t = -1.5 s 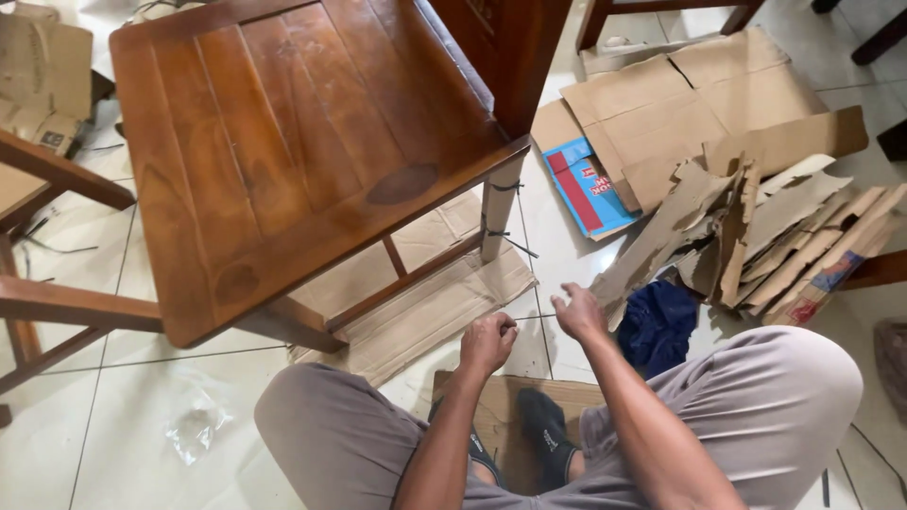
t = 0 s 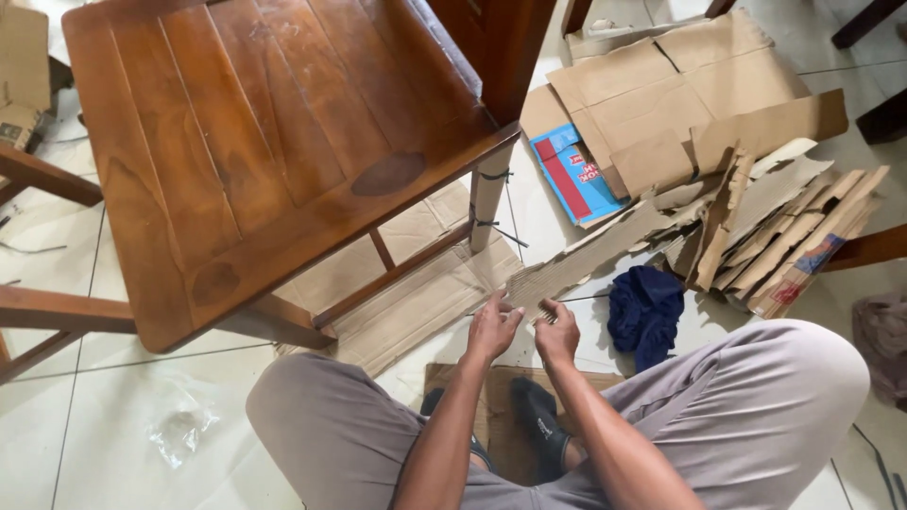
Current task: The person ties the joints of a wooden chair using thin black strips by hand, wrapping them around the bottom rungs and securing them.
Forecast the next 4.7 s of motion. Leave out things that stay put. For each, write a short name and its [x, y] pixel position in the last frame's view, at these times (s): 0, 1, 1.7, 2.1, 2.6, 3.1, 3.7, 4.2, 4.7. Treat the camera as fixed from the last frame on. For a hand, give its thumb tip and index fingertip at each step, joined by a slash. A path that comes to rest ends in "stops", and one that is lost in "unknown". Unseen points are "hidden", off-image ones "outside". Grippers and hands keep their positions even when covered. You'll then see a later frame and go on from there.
flat torn corrugated cardboard strip: [595, 254] [669, 200] stops
rolled brown cardboard strip: [723, 220] [737, 227] [523, 222] [468, 250] [410, 305] [396, 303] [402, 303] [395, 307] [390, 301]
left hand: [522, 311]/[504, 295] [539, 311]/[533, 299] [518, 290]/[506, 263] [438, 295]/[441, 281] [363, 310]/[384, 323] [367, 306]/[368, 291] [385, 325]/[378, 315] [372, 330]/[371, 323] [370, 327]/[367, 320]
right hand: [541, 320]/[544, 300] [703, 270]/[718, 262] [500, 332]/[500, 305] [478, 316]/[456, 316] [487, 284]/[482, 267] [464, 283]/[460, 278] [446, 286]/[447, 279] [442, 293]/[438, 282] [444, 278]/[441, 275]

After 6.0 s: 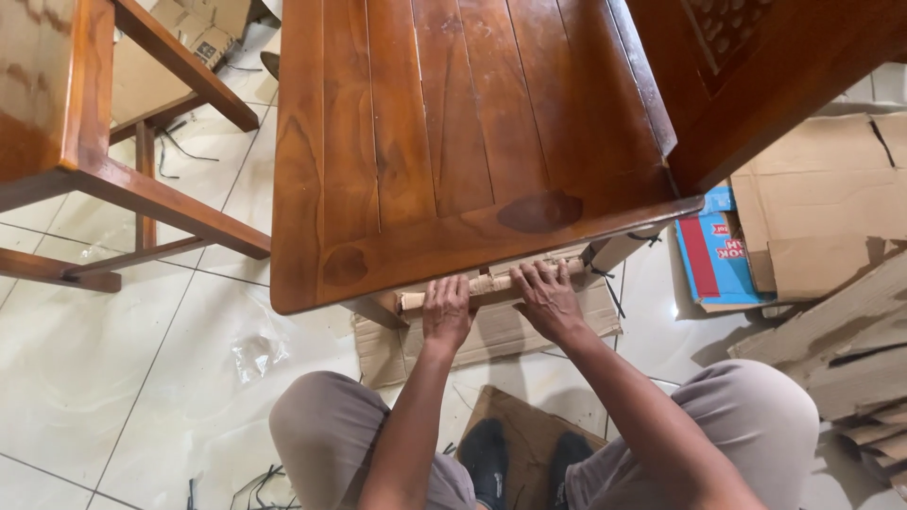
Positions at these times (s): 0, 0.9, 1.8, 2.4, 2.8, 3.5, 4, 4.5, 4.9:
rolled brown cardboard strip: [490, 285] [493, 285] [489, 281] [490, 291] [495, 294] [484, 302] stops
left hand: [474, 309]/[464, 280] [466, 293]/[466, 297] [488, 289]/[469, 285] [483, 285]/[473, 293] [485, 288]/[476, 274] [424, 345]/[427, 342] [393, 421]/[389, 415] [392, 412]/[388, 409] [399, 419]/[398, 417]
right hand: [518, 307]/[513, 270] [527, 284]/[523, 275] [508, 289]/[504, 272] [513, 303]/[505, 276] [514, 313]/[508, 285] [465, 375]/[461, 370] [469, 388]/[463, 382] [489, 391]/[484, 384] [487, 396]/[482, 390]

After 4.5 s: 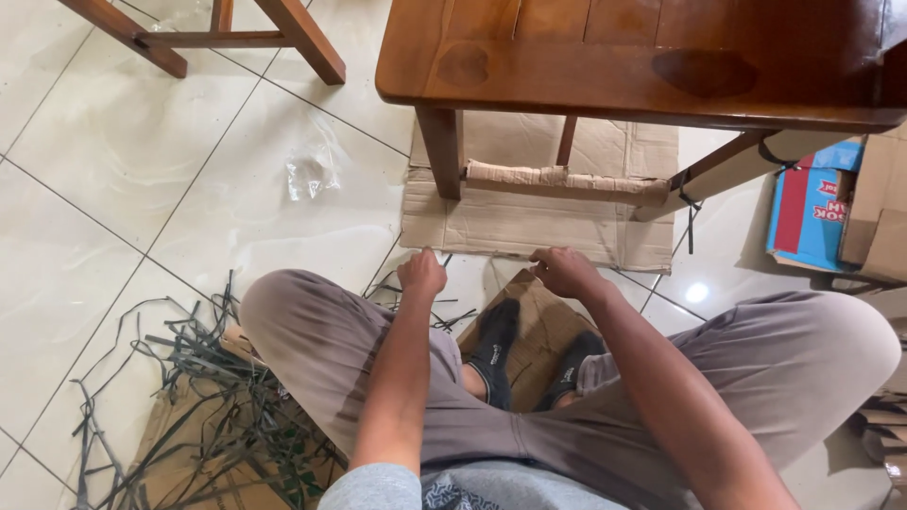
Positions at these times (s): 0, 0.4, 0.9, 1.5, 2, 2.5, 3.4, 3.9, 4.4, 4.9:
thin black tying strip: [445, 264] [450, 269] [447, 259] [513, 216] [602, 257] [628, 227] [636, 198] [634, 202] [632, 205] [631, 209]
left hand: [434, 268]/[430, 267] [438, 277]/[437, 277] [461, 231]/[460, 234] [490, 196]/[490, 197] [603, 202]/[606, 192] [630, 208]/[639, 192] [636, 199]/[625, 206] [637, 188]/[629, 194] [641, 186]/[629, 189] [636, 199]/[640, 196]
right hand: [536, 271]/[531, 266] [534, 274]/[528, 270] [528, 267]/[522, 259] [535, 232]/[534, 242] [606, 249]/[605, 254] [636, 227]/[630, 227] [646, 183]/[636, 200] [641, 193]/[629, 208] [651, 183]/[637, 201] [632, 215]/[625, 223]

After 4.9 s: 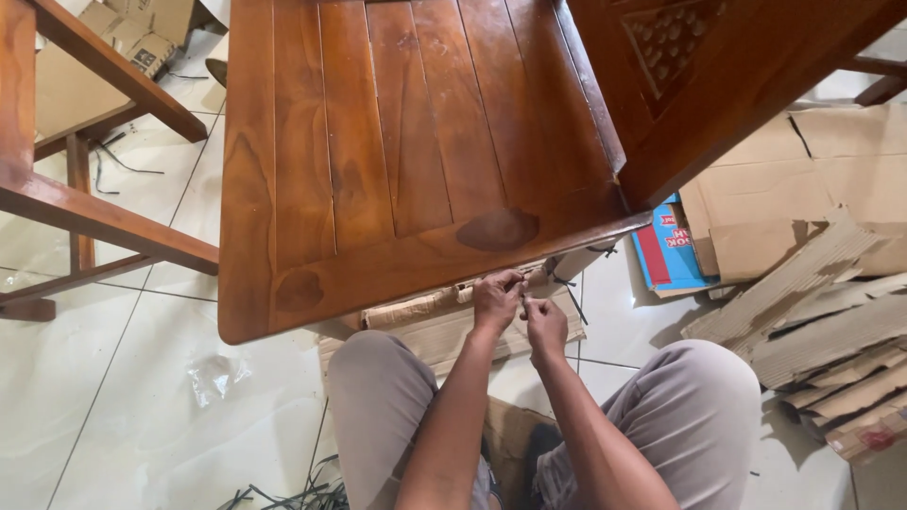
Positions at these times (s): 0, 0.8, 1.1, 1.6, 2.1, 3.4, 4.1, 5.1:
right hand: [525, 300]/[523, 309] [534, 311]/[529, 298] [532, 300]/[527, 295] [532, 293]/[527, 292] [528, 302]/[530, 294] [537, 294]/[535, 290] [531, 294]/[524, 291] [531, 295]/[530, 298]

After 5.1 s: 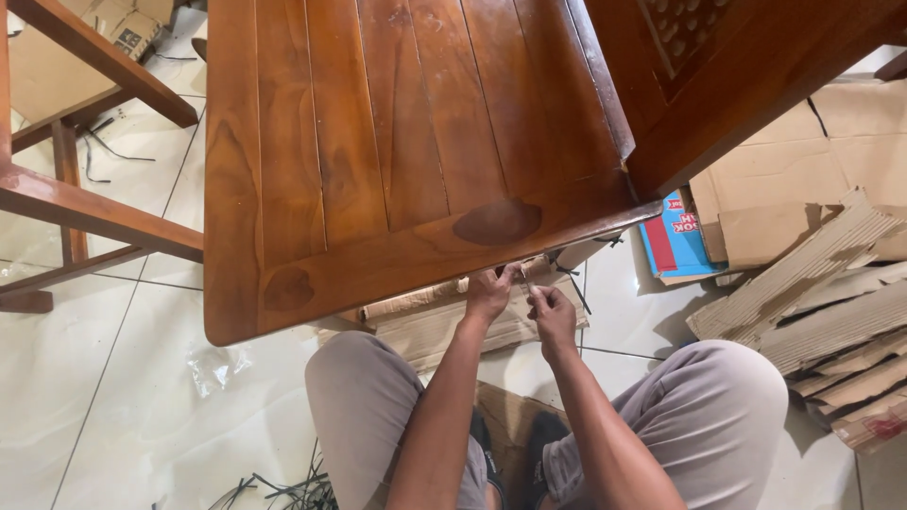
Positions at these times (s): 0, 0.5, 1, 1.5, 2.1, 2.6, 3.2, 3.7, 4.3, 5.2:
left hand: [522, 265]/[513, 274] [513, 255]/[519, 254] [503, 261]/[510, 276] [513, 255]/[503, 249] [522, 278]/[517, 272] [520, 274]/[520, 270] [519, 273]/[524, 270] [519, 273]/[525, 269] [519, 276]/[523, 273] [517, 276]/[522, 276]
right hand: [534, 288]/[532, 291] [535, 295]/[531, 298] [535, 298]/[528, 289] [532, 299]/[526, 292] [531, 302]/[523, 296] [530, 302]/[521, 295] [536, 295]/[526, 276] [522, 283]/[518, 280] [530, 275]/[533, 272] [523, 279]/[523, 277]

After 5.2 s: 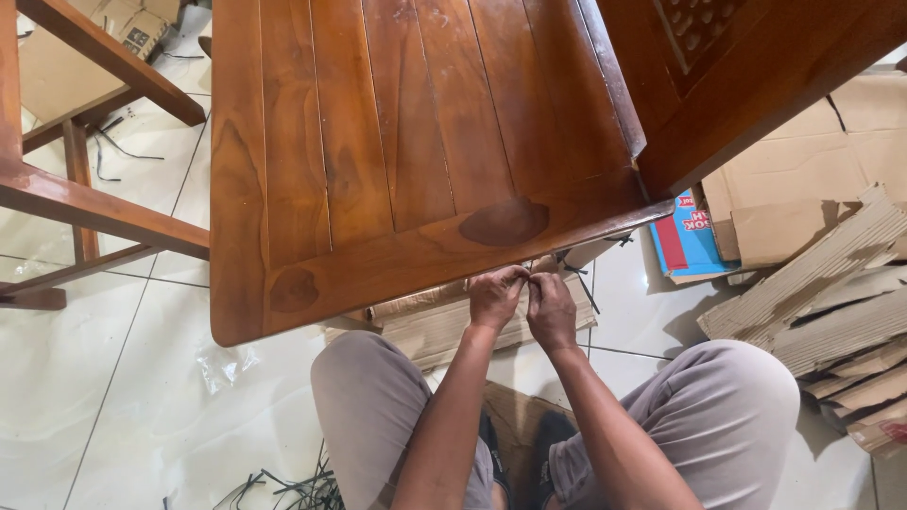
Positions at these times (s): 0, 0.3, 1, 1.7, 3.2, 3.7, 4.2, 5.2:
left hand: [524, 280]/[529, 279] [521, 282]/[525, 279] [523, 280]/[526, 277] [521, 271]/[520, 271] [508, 287]/[518, 277] [450, 328]/[455, 320] [376, 380]/[380, 373] [401, 367]/[401, 353]
right hand: [531, 283]/[529, 280] [531, 281]/[527, 277] [532, 278]/[530, 277] [534, 289]/[532, 291] [521, 315]/[519, 318] [477, 338]/[478, 341] [409, 374]/[411, 370] [417, 368]/[418, 362]

